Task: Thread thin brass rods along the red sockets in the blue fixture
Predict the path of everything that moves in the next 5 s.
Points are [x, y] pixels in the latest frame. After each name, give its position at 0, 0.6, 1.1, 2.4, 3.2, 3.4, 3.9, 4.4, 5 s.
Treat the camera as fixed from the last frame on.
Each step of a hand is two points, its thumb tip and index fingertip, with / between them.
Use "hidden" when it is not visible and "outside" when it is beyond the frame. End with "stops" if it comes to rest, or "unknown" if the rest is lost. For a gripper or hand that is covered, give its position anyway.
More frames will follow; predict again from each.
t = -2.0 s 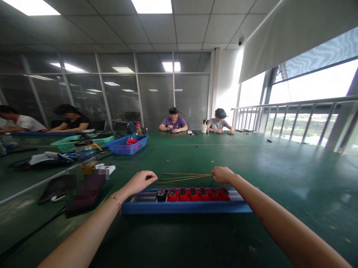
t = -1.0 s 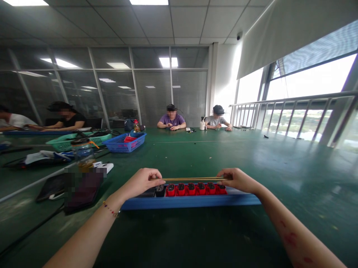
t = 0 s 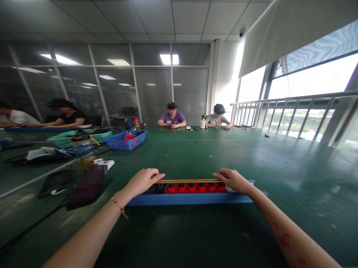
thin brass rod: [189, 180] [191, 180] [190, 178] [185, 174] stops
thin brass rod: [189, 181] [190, 181] [190, 181] [189, 177] [185, 174] stops
thin brass rod: [189, 182] [191, 182] [189, 182] [188, 182] [188, 182] [188, 182] [189, 182] [182, 168] [186, 176]
left hand: [165, 175]/[157, 183] [165, 179]/[163, 182] [163, 177]/[163, 180] [161, 174]/[162, 175] [162, 169]/[162, 172] [159, 162]/[161, 164] [158, 182]/[158, 184] [147, 166]/[147, 166] [163, 177]/[162, 176]
right hand: [216, 175]/[220, 181] [217, 176]/[222, 184] [218, 177]/[221, 182] [225, 171]/[227, 178] [217, 173]/[223, 175] [212, 176]/[216, 175] [213, 175]/[211, 173] [214, 174]/[211, 174] [210, 176]/[209, 172]

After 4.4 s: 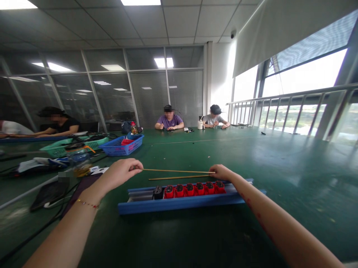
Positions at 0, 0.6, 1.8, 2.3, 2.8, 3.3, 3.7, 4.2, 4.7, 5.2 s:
thin brass rod: [180, 177] [180, 177] [184, 163] [187, 179] [188, 184] [189, 184] [189, 180] [192, 174] [184, 177] [186, 177]
thin brass rod: [180, 178] [180, 178] [184, 163] [188, 180] [189, 185] stops
thin brass rod: [179, 171] [183, 179] [185, 163] [189, 181] [190, 186] stops
left hand: [142, 171]/[143, 171] [161, 181]/[159, 181] [157, 167]/[159, 167] [161, 180]/[163, 179] [163, 182]/[164, 182] [162, 182]/[164, 184] [163, 183]/[165, 184] [157, 178]/[156, 180] [155, 186]/[152, 192] [155, 184]/[155, 186]
right hand: [212, 175]/[209, 175] [208, 178]/[207, 173] [214, 165]/[211, 164] [219, 175]/[214, 177] [221, 182]/[216, 181] [220, 180]/[221, 185] [221, 174]/[220, 178] [223, 165]/[223, 171] [217, 174]/[213, 175] [220, 173]/[214, 174]

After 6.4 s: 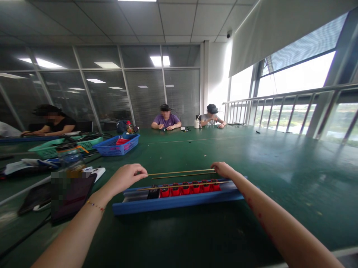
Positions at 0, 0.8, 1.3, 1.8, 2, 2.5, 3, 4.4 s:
thin brass rod: [181, 172] [182, 175] [182, 175] [182, 175] [182, 175] [184, 175] [183, 176] [183, 183]
thin brass rod: [185, 185] [185, 185] [185, 184] [182, 178] [183, 179] [184, 178] [184, 176] [184, 184]
left hand: [148, 175]/[148, 177] [160, 173]/[158, 176] [151, 186]/[152, 187] [151, 176]/[150, 178] [157, 180]/[157, 182] [160, 180]/[161, 177] [156, 179]/[159, 179] [155, 183]/[154, 185]
right hand: [217, 169]/[211, 168] [213, 172]/[211, 173] [215, 172]/[211, 174] [212, 165]/[210, 165] [209, 176]/[208, 173] [210, 178]/[207, 176] [211, 175]/[208, 175] [213, 179]/[212, 180]

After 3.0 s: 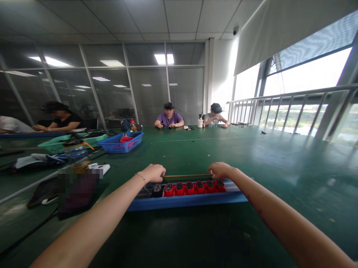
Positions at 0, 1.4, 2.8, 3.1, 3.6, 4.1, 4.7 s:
thin brass rod: [187, 176] [187, 183] [189, 183] [188, 183] [192, 174] [190, 171] [187, 174]
thin brass rod: [187, 176] [188, 183] stops
thin brass rod: [187, 176] [188, 183] stops
left hand: [160, 178]/[162, 178] [159, 182]/[158, 184] [159, 183]/[161, 185] [159, 183]/[161, 184] [159, 178]/[162, 179] [152, 173]/[152, 174] [155, 185]/[155, 188]
right hand: [215, 176]/[212, 175] [219, 180]/[217, 181] [221, 178]/[227, 186] [221, 178]/[229, 188] [227, 162]/[228, 171] [218, 165]/[222, 170] [216, 173]/[215, 174]

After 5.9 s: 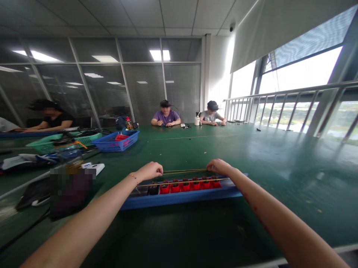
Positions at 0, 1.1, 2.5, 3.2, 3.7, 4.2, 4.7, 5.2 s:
thin brass rod: [183, 172] [183, 172] [185, 166] [181, 175] [181, 177] [182, 180] [184, 178] [202, 165]
thin brass rod: [185, 170] [182, 174] [185, 166] [181, 176] [181, 178] [183, 181] stops
thin brass rod: [185, 182] [182, 168] [185, 166] [180, 178] [181, 179] [182, 182] stops
left hand: [162, 175]/[163, 175] [150, 168]/[149, 169] [157, 168]/[159, 169] [152, 175]/[152, 178] [152, 178]/[152, 181] stops
right hand: [210, 170]/[207, 170] [214, 165]/[209, 164] [215, 166]/[209, 164] [209, 171]/[213, 174] [211, 175]/[213, 176] [212, 176]/[213, 178] [215, 175]/[221, 180] [234, 150]/[234, 158]

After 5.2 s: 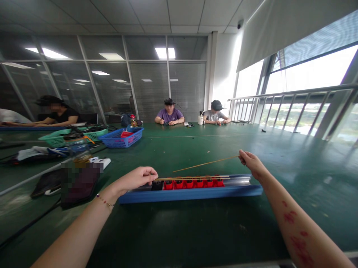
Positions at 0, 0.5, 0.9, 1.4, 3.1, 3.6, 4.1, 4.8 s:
thin brass rod: [206, 164] [186, 169] [183, 173] [185, 171] [185, 171] [185, 171] [187, 171] [187, 158]
thin brass rod: [189, 178] [187, 178] [182, 174] [178, 167] [185, 172] [185, 172] [186, 171] [187, 159]
thin brass rod: [189, 179] [189, 179] [189, 179] [189, 179] [179, 162] [188, 167] [188, 170] [188, 159]
left hand: [158, 176]/[158, 178] [150, 181]/[150, 184] [150, 173]/[149, 174] [143, 163]/[143, 163] [144, 162]/[143, 161] [161, 170]/[161, 171] [162, 173]/[164, 172] [156, 162]/[159, 162]
right hand: [239, 150]/[239, 158] [217, 168]/[215, 166] [214, 171]/[215, 171] [216, 171]/[215, 171] [217, 166]/[213, 167] [217, 168]/[212, 165] [215, 169]/[213, 170] [218, 161]/[214, 161]

